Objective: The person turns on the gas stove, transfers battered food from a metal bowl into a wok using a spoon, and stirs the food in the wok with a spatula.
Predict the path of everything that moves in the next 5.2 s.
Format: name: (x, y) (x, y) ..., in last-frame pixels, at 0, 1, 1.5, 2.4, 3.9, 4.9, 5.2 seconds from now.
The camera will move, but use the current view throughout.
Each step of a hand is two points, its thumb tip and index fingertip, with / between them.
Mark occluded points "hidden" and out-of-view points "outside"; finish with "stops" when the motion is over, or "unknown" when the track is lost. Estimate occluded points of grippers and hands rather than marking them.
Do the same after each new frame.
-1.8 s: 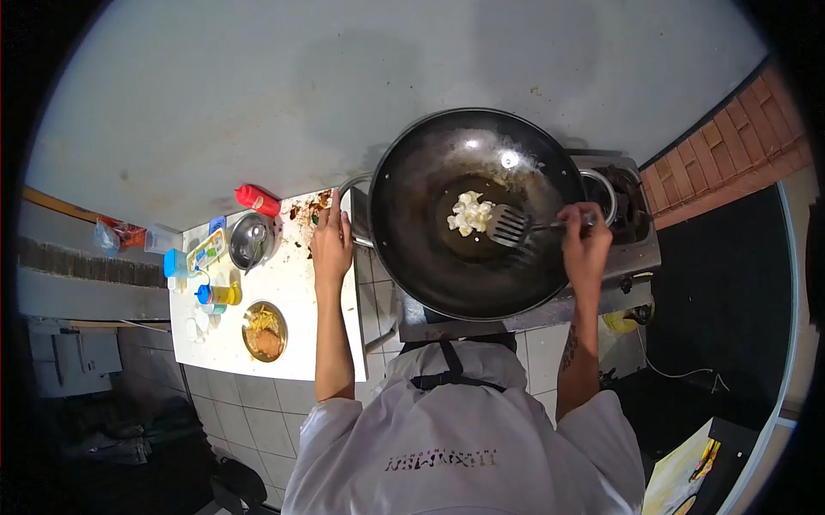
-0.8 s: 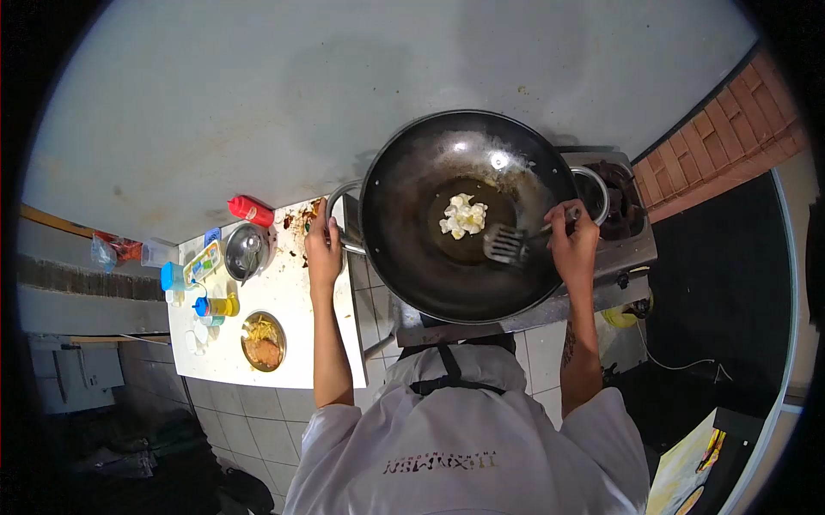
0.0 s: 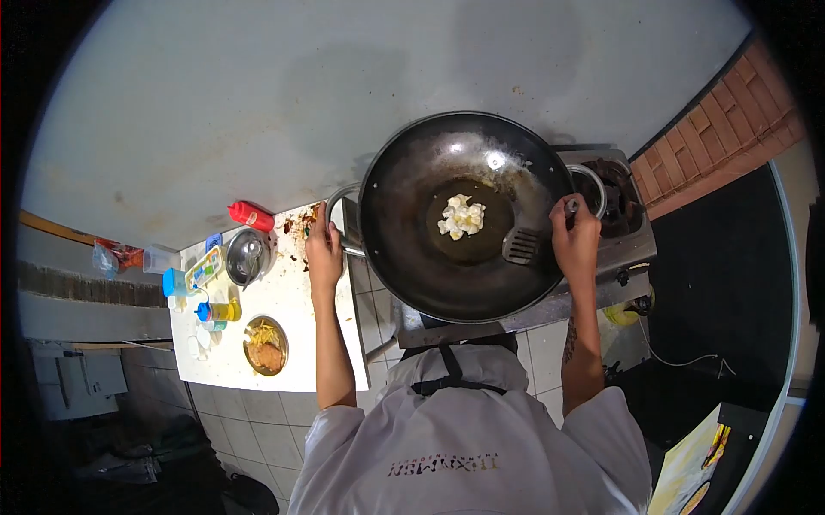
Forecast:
slotted metal spatula: (536, 237) (519, 231) (494, 248) (516, 245) (527, 229) (502, 160) (486, 150)
right hand: (560, 205)/(561, 206) (552, 211)/(553, 214) (511, 233)/(518, 239) (536, 222)/(540, 228) (560, 209)/(557, 215) (522, 121)/(517, 125) (502, 113)/(500, 116)

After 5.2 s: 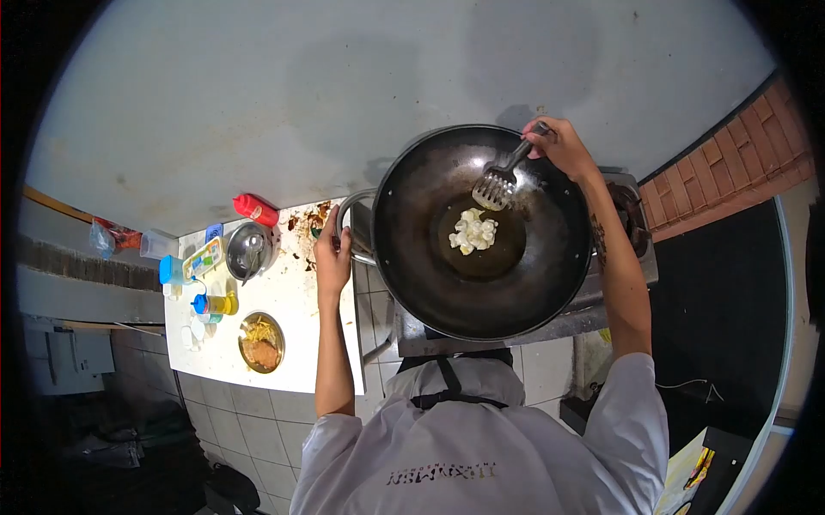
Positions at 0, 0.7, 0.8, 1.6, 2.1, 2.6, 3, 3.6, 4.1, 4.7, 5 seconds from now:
slotted metal spatula: (508, 169) (472, 164) (470, 165) (449, 173) (532, 176) (546, 243) (539, 243) (540, 238) (541, 233) (545, 243) (534, 265)
right hand: (527, 133)/(525, 135) (475, 124)/(471, 124) (473, 125)/(470, 126) (452, 143)/(447, 146) (545, 146)/(550, 147) (580, 221)/(583, 223) (576, 223)/(577, 225) (577, 216)/(578, 218) (578, 208)/(578, 212) (577, 218)/(580, 220) (556, 262)/(564, 254)

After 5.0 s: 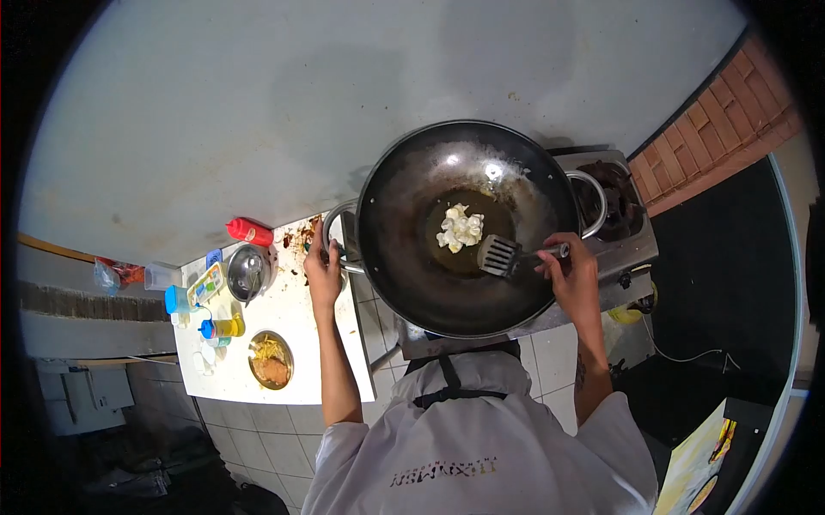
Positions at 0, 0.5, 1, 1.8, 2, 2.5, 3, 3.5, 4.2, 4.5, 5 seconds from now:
slotted metal spatula: (518, 256) (511, 270) (504, 271) (491, 274) (488, 276) (515, 272) (528, 262) (529, 250) (528, 247) (530, 240) (528, 227)
left hand: (333, 241)/(319, 220) (334, 242)/(320, 219) (334, 241)/(319, 218) (334, 242)/(320, 220) (334, 242)/(320, 221) (334, 243)/(320, 222) (319, 236)/(318, 221) (322, 234)/(323, 229) (316, 240)/(322, 240) (319, 243)/(322, 241) (321, 246)/(325, 241)
right hand: (541, 251)/(549, 241) (516, 275)/(527, 268) (508, 278)/(521, 268) (496, 282)/(508, 273) (494, 286)/(505, 278) (533, 271)/(538, 269) (553, 252)/(556, 252) (558, 236)/(558, 234) (553, 235)/(555, 233) (559, 223)/(561, 223) (560, 200)/(559, 199)

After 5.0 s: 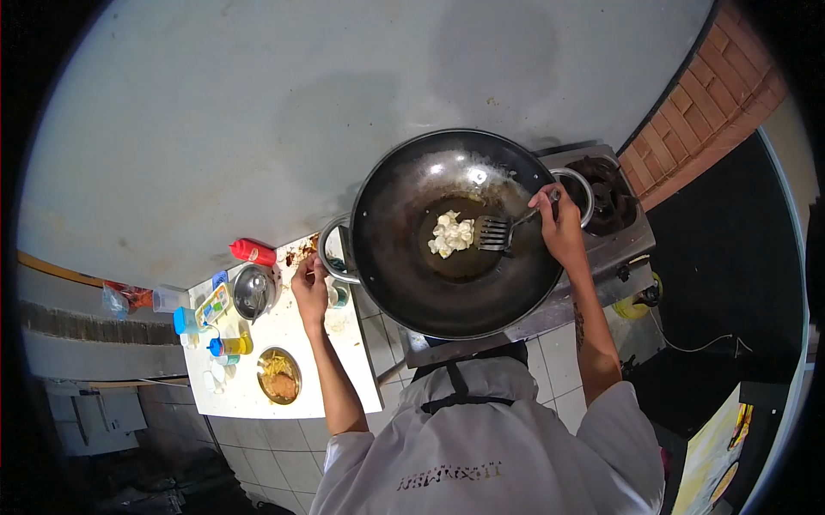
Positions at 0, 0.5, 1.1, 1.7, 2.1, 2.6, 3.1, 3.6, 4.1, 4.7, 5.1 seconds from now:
slotted metal spatula: (513, 225) (517, 224) (518, 234) (520, 249) (514, 256) (508, 258) (510, 261) (509, 260) (509, 258) (523, 243) (529, 243)
left hand: (318, 259)/(321, 254) (317, 259)/(321, 254) (317, 259)/(319, 253) (319, 263)/(318, 255) (322, 263)/(319, 256) (329, 264)/(321, 254) (330, 268)/(320, 256) (328, 265)/(320, 253) (326, 267)/(319, 256) (307, 288)/(316, 283) (307, 302)/(326, 311)
right hand: (541, 196)/(541, 195) (545, 195)/(544, 194) (546, 216)/(548, 213) (555, 239)/(552, 236) (555, 244)/(552, 240) (550, 256)/(548, 249) (556, 260)/(552, 257) (549, 253)/(550, 253) (545, 249)/(546, 248) (551, 234)/(552, 233) (557, 233)/(557, 233)

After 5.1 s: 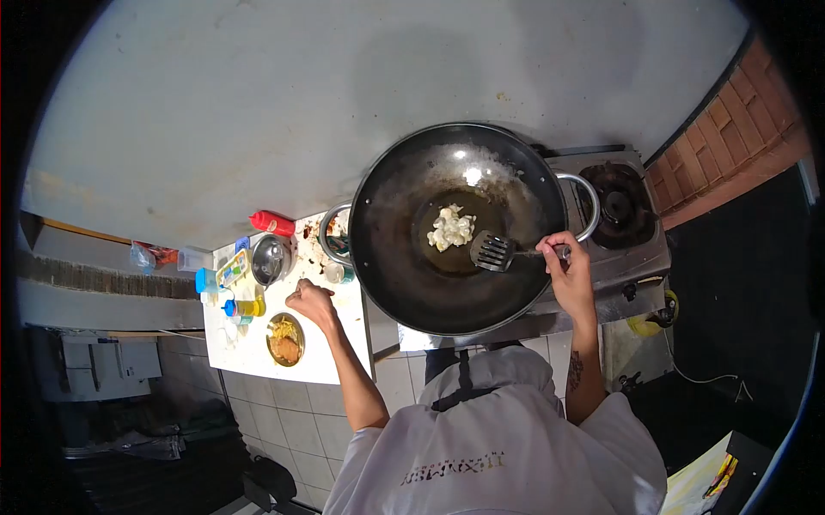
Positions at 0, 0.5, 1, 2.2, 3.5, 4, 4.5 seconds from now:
slotted metal spatula: (513, 252) (504, 262) (504, 251) (485, 251) (457, 254) (472, 273) (468, 261)
left hand: (302, 281)/(318, 290) (296, 259)/(287, 244) (307, 236)/(301, 227) (326, 237)/(328, 231) (324, 235)/(332, 238) stops
right hand: (545, 246)/(545, 246) (537, 258)/(537, 259) (534, 243)/(537, 242) (515, 237)/(520, 237) (474, 250)/(482, 252) (485, 252)/(494, 255) (487, 252)/(494, 254)

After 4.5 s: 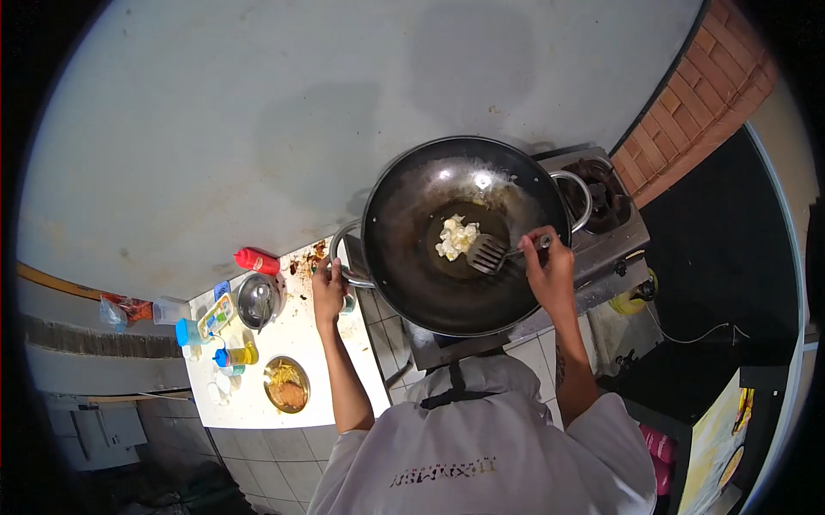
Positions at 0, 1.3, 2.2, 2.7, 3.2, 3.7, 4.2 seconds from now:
left hand: (338, 258)/(343, 261) (336, 259)/(344, 264) (332, 260)/(323, 245) stops

